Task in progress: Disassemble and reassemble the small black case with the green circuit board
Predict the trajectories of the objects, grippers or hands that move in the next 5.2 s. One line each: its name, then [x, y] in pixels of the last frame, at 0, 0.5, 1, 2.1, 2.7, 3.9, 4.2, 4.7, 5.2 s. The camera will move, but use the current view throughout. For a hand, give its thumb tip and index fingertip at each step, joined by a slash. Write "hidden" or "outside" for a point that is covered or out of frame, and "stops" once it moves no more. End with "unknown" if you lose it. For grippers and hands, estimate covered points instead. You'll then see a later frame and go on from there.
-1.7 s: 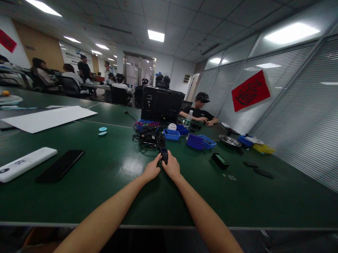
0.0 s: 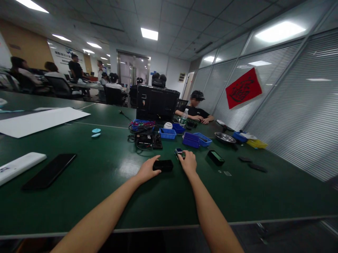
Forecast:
small black case: [163, 166] [163, 166] [163, 166] [162, 165] [161, 166] [168, 159] [169, 159] [171, 158] [175, 159]
green circuit board: [180, 153] [186, 155] [188, 154] [173, 151] [163, 159] [168, 156] hidden hidden hidden
left hand: [159, 172]/[160, 156] [159, 172]/[160, 156] [159, 171]/[160, 157] [156, 169]/[154, 155] [156, 170]/[154, 154] [154, 166]/[153, 154] stops
right hand: [180, 155]/[183, 153] [187, 154]/[190, 154] [190, 155]/[191, 155] [178, 155]/[176, 151] [168, 162]/[167, 157] [169, 160]/[170, 157] [173, 157]/[174, 162] [172, 158]/[174, 153] [178, 156]/[178, 159]

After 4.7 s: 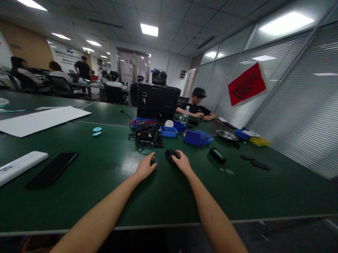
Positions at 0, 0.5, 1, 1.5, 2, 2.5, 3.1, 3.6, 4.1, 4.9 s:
small black case: [172, 156] [177, 157] [167, 158] [160, 155] [157, 155] [147, 154] [123, 151] [88, 149] [103, 151] [153, 158]
left hand: [156, 164]/[155, 153] [156, 164]/[155, 153] [159, 164]/[155, 152] [159, 168]/[163, 157] [153, 162]/[154, 155] [144, 162]/[141, 148] [123, 158]/[113, 146] [92, 154]/[73, 148] [105, 155]/[97, 149] [155, 166]/[151, 159]
right hand: [173, 156]/[176, 151] [179, 154]/[179, 157] [170, 156]/[171, 153] [164, 163]/[162, 160] [168, 161]/[166, 159] stops

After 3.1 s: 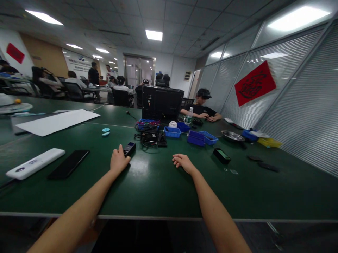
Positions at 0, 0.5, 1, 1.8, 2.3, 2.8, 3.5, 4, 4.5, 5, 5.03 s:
small black case: [129, 150] [98, 147] [111, 149] [157, 157] [170, 156] [190, 153] [204, 154] [191, 153] [183, 153] stops
left hand: [129, 156]/[120, 145] [102, 152]/[86, 146] [113, 153]/[106, 148] [158, 164]/[155, 157] [169, 168]/[170, 161] [165, 163]/[166, 158] stops
right hand: [174, 158]/[173, 157] [174, 158]/[173, 157] [173, 158]/[172, 157] [172, 159]/[171, 158] [169, 158]/[174, 149] [188, 154]/[194, 151] [202, 156]/[208, 156] [189, 153]/[195, 156] [180, 156]/[188, 148] stops

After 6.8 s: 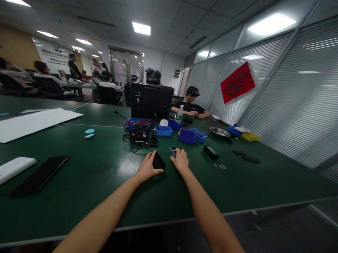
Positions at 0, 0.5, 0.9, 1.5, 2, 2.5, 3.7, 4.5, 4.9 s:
small black case: [158, 162] [158, 161] [158, 161] [158, 161] [165, 166] [163, 163] [160, 161] [160, 159] [169, 154]
green circuit board: [174, 153] [180, 151] [180, 151] [184, 150] [184, 151] [179, 152] [160, 154] [160, 157] [170, 151]
left hand: [162, 171]/[155, 151] [162, 171]/[155, 151] [162, 171]/[155, 151] [162, 171]/[155, 151] [159, 166]/[150, 148] [157, 169]/[158, 157] [153, 164]/[153, 152] stops
right hand: [172, 156]/[176, 150] [179, 152]/[182, 149] [180, 153]/[183, 149] [184, 151]/[190, 149] [186, 153]/[191, 150] [181, 155]/[184, 150] [165, 158]/[165, 151] [164, 162]/[164, 154] [170, 155]/[173, 152]

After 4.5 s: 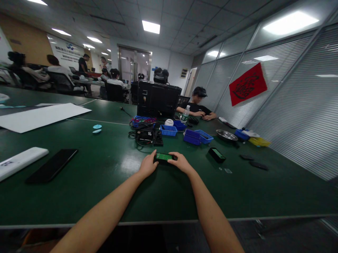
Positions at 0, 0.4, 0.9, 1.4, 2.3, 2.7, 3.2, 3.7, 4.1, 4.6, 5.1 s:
small black case: [164, 159] [174, 154] [171, 155] [168, 155] [169, 156] [157, 154] [152, 155] [123, 151] [98, 146] [92, 145] [120, 150]
green circuit board: [164, 157] [174, 151] [171, 154] hidden hidden hidden hidden hidden hidden hidden hidden
left hand: [157, 163]/[156, 150] [157, 162]/[156, 150] [158, 161]/[156, 150] [158, 161]/[156, 150] [158, 159]/[156, 150] [160, 161]/[157, 149] [152, 162]/[148, 149] [124, 157]/[118, 146] [101, 151]/[92, 143] [95, 147]/[86, 144] [121, 154]/[117, 149]
right hand: [169, 161]/[168, 154] [174, 155]/[178, 153] [173, 157]/[175, 154] [171, 160]/[173, 149] [175, 153]/[174, 150] [162, 159]/[161, 154] [169, 157]/[168, 155] stops

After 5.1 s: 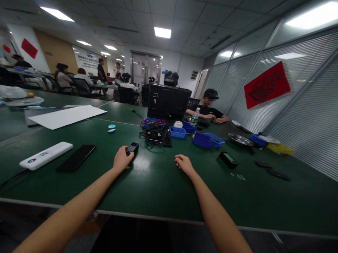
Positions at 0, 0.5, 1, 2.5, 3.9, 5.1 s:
small black case: [132, 149] [152, 153] [156, 153] [162, 155] [194, 153] [183, 155]
left hand: [133, 153]/[129, 148] [153, 157]/[149, 151] [157, 155]/[153, 151] [153, 158]/[158, 151] [161, 161]/[163, 159] [163, 161]/[164, 159]
right hand: [176, 159]/[174, 158] [176, 159]/[174, 158] [176, 158]/[173, 157] [176, 155]/[174, 154] [193, 157]/[199, 156] [188, 152]/[186, 155]

